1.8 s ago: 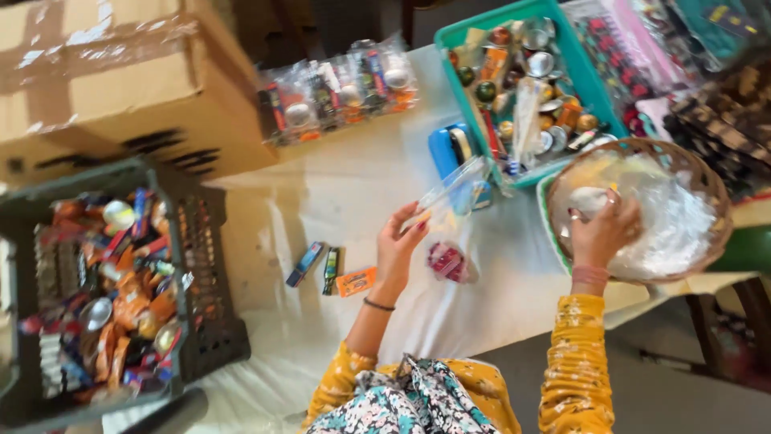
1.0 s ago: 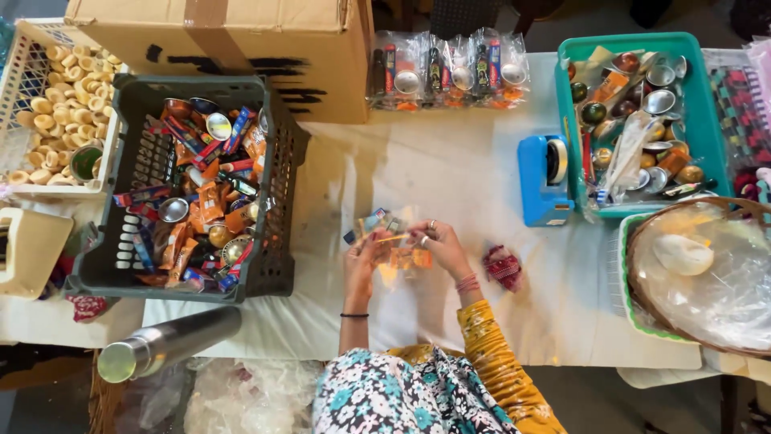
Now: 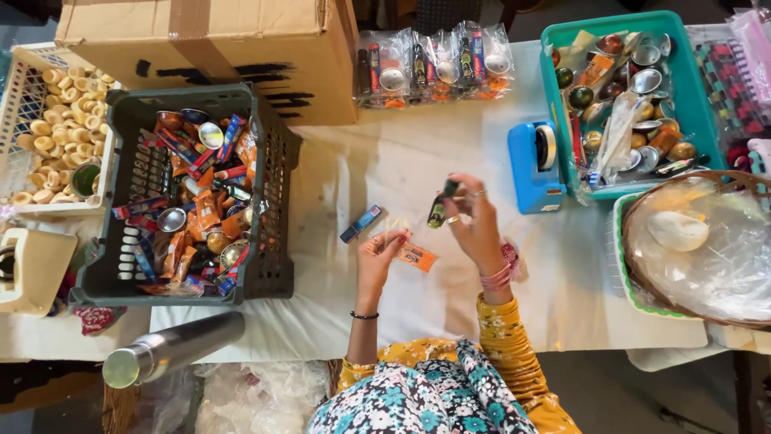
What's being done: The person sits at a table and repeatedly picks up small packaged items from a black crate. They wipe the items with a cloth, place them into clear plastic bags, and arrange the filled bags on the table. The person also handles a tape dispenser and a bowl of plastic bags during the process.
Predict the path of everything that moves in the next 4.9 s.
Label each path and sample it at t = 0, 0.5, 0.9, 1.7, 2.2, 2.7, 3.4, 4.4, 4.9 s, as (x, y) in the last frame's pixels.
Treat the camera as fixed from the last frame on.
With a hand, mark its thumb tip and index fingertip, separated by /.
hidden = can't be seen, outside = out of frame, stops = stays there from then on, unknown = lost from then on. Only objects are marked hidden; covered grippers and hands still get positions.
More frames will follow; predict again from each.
clear plastic bag: (398, 245) (396, 246) (410, 254) (362, 243) (407, 238) (413, 242) (408, 251) (410, 263) (412, 259)
miniature dark green bottle: (441, 206) (427, 213) (416, 232) (360, 259) (397, 250) (400, 254) (398, 258) (401, 274) (399, 272)
miniature blue and red toothpaste box: (361, 223) (361, 223) (361, 223) (372, 214) (457, 189) (474, 178) (451, 227) (424, 233) (414, 267)
left hand: (400, 238)/(404, 232) (398, 241)/(405, 234) (419, 246)/(424, 240) (348, 232)/(358, 222) (392, 216)/(404, 210) (416, 234)/(417, 229) (415, 239)/(418, 228) (410, 238)/(421, 230) (405, 236)/(412, 226)
right hand: (448, 199)/(457, 175) (437, 209)/(439, 188) (430, 222)/(426, 203) (374, 239)/(368, 220) (463, 197)/(457, 192) (476, 199)/(475, 177) (467, 235)/(456, 213) (437, 222)/(444, 202) (426, 212)/(416, 204)

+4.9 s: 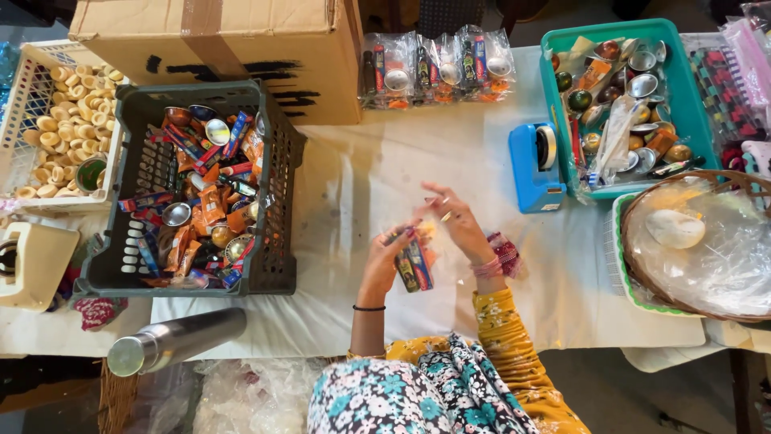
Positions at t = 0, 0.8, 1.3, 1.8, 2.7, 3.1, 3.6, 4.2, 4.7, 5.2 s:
clear plastic bag: (417, 256) (409, 256) (416, 257) (422, 253) (428, 224) (445, 191) (398, 70) (384, 63) stops
miniature dark green bottle: (405, 268) (398, 265) (401, 263) (402, 260) (407, 229) (427, 185) (377, 72) (367, 63) stops
miniature blue and red toothpaste box: (419, 263) (411, 259) (415, 260) (417, 259) (424, 229) (433, 184) (390, 67) (379, 56) stops
small orange packet: (430, 257) (443, 194) (447, 228) (441, 245) (441, 230) (450, 190) (407, 74) (396, 64) stops
left hand: (409, 233)/(417, 223) (414, 235)/(416, 223) (422, 243)/(425, 231) (420, 245)/(427, 232) (409, 240)/(409, 230) (383, 245)/(376, 236) (402, 254)/(387, 241) (404, 261)/(390, 244) (397, 243)/(385, 229) (265, 155)/(244, 135)
right hand: (431, 209)/(420, 202) (459, 201)/(459, 190) (462, 234)/(447, 219) (448, 231)/(441, 209) (450, 228)/(445, 221) (468, 194)/(462, 187) (421, 59)/(420, 54) (451, 173)/(425, 164) unknown

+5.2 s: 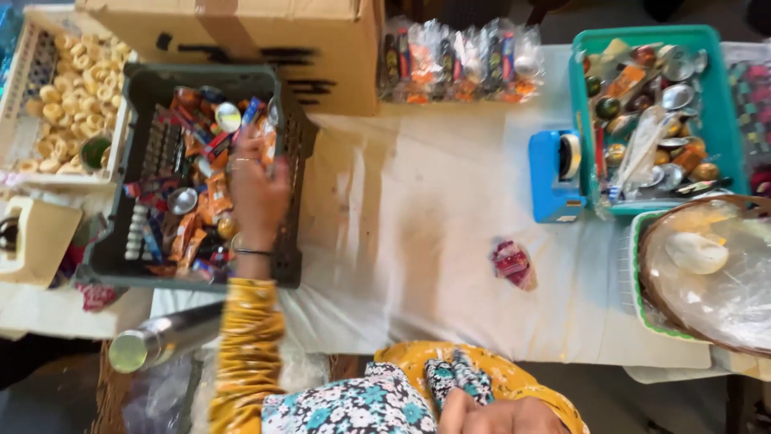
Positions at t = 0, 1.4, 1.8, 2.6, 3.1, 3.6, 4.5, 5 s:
miniature dark green bottle: hidden (431, 227) (442, 233) stops
small orange packet: hidden hidden hidden (408, 236) (444, 257) stops
left hand: (279, 157)/(259, 136) (322, 202)/(304, 169) (232, 194)/(199, 187) (403, 245)/(419, 231) (273, 176)/(269, 180) (225, 191)/(204, 177) (175, 197)/(164, 194) (191, 204)/(160, 209)
right hand: (545, 428)/outside (435, 242)/(430, 225) (448, 245)/(443, 234) (448, 248)/(438, 239) stops

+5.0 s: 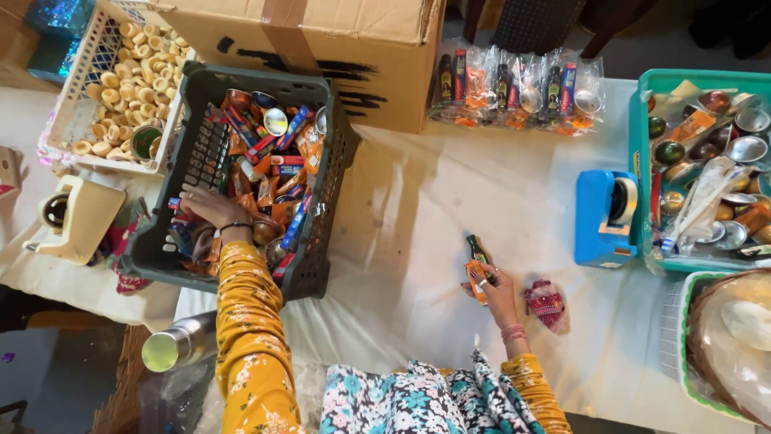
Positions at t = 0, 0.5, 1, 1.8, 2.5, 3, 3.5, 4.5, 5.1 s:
miniature dark green bottle: (478, 252) (485, 252) (490, 257) (497, 268) stops
small orange packet: (477, 280) (482, 279) (485, 284) (490, 292) stops
left hand: (226, 197)/(197, 199) (237, 211)/(203, 205) (242, 197)/(236, 203) (251, 163)/(233, 154) (276, 169)/(266, 163) (308, 185)/(293, 186) (270, 172)/(243, 161) (266, 243)/(260, 245) (281, 233)/(275, 224)
right hand: (476, 273)/(472, 262) (480, 272)/(479, 261) (478, 281)/(477, 266) (294, 220)/(287, 210) (304, 220)/(296, 212) (265, 117)/(269, 101) (314, 179)/(304, 155) (319, 217)/(318, 191) (397, 319)/(394, 306)

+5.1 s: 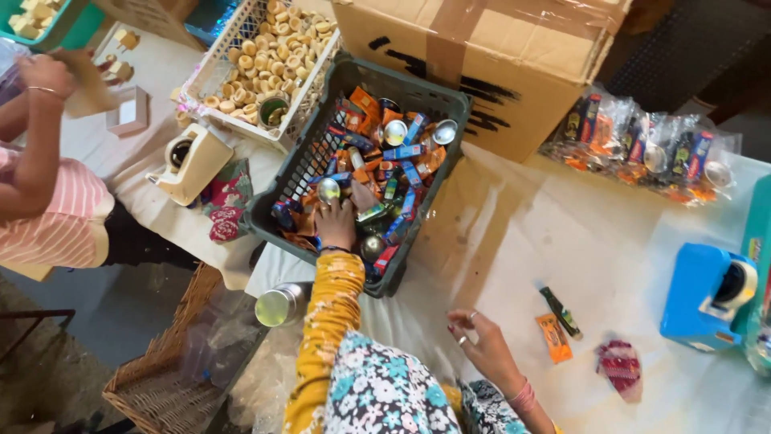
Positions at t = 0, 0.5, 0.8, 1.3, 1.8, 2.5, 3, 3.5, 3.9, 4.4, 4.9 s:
miniature dark green bottle: (560, 312) (560, 312) (560, 312) (560, 312) (560, 312) (546, 296) (568, 300) (563, 303) (577, 306) (585, 320) (585, 320)
miniature blue and red toothpaste box: hidden hidden hidden hidden hidden hidden hidden (481, 210) (558, 335) stops
left hand: (349, 213)/(345, 203) (345, 214)/(342, 196) (347, 222)/(341, 206) (487, 201)/(488, 199) (539, 220)/(522, 225) (381, 169)/(372, 176) (368, 169)/(358, 169) (430, 195)/(421, 178) (552, 414)/(589, 382) outside outside
right hand: (453, 326)/(452, 313) (492, 370)/(494, 356) (493, 381)/(492, 363) (423, 349)/(415, 316) outside/(422, 419) (528, 327)/(553, 296) (547, 311)/(567, 299) (559, 310)/(557, 304) (570, 306)/(572, 301) (588, 285)/(596, 287) (594, 298)/(599, 294)

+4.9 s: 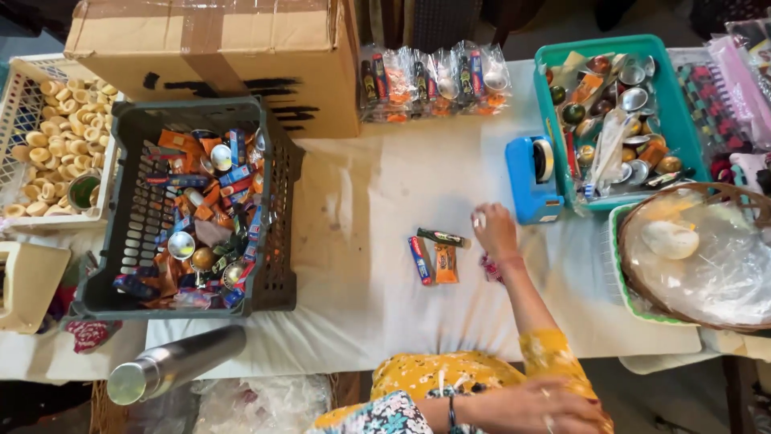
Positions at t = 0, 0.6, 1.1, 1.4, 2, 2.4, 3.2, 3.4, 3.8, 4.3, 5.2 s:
small orange packet: (446, 263) (439, 255) (433, 250) (429, 246) (419, 238) (416, 274) (418, 268) (429, 241) (422, 266) (431, 256) (422, 260)
red patterned cloth: (492, 266) (492, 255) (434, 234) (416, 237) (399, 261) (421, 251) (444, 242) (412, 264) (435, 240) (459, 231) (448, 273)
left hand: (559, 432)/(593, 422) (449, 265)/(446, 249) (385, 251)/(409, 267) (380, 242)/(426, 231) (375, 239)/(413, 229) (404, 250)/(418, 229) (387, 242)/(423, 239) (384, 240)/(426, 229) (393, 239)/(436, 229) (415, 245)/(426, 236) (430, 269)/(422, 257)
right hand: (473, 216)/(475, 211) (500, 250)/(497, 237) (433, 271)/(420, 249) (425, 272)/(417, 271) (419, 273)/(406, 247) (437, 256)/(429, 238) (430, 258)/(427, 231) (412, 275)/(404, 249) (431, 246)/(421, 228) (447, 231)/(442, 216) (443, 257)/(432, 238)

